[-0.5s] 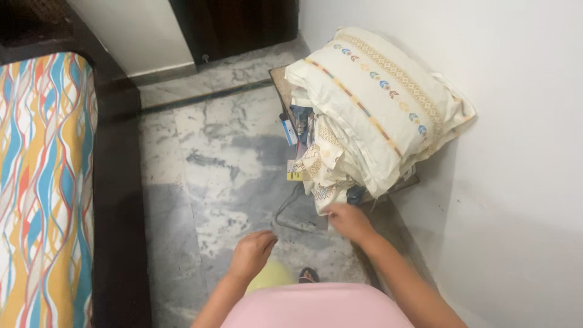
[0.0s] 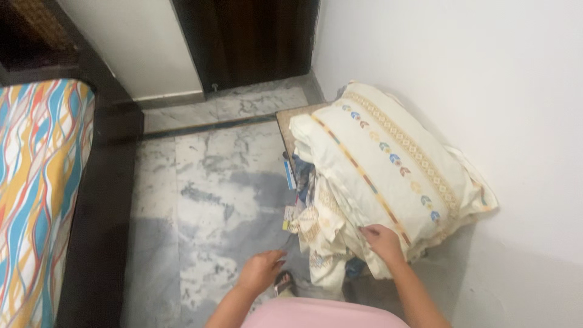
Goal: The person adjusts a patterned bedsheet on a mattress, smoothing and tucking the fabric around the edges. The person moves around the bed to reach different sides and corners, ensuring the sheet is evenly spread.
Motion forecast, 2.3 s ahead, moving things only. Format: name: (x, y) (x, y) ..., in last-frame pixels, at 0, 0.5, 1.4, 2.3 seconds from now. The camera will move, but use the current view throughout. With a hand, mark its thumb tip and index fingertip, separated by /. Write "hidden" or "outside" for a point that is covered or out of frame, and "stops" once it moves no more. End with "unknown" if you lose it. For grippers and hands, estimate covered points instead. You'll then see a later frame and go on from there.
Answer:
cream embroidered pillow: (384, 169) (387, 161) (370, 162) outside
left hand: (281, 263)/(284, 253) (257, 265)/(256, 255) outside outside
right hand: (363, 230)/(363, 231) (389, 185)/(361, 199) (374, 163)/(365, 178) outside

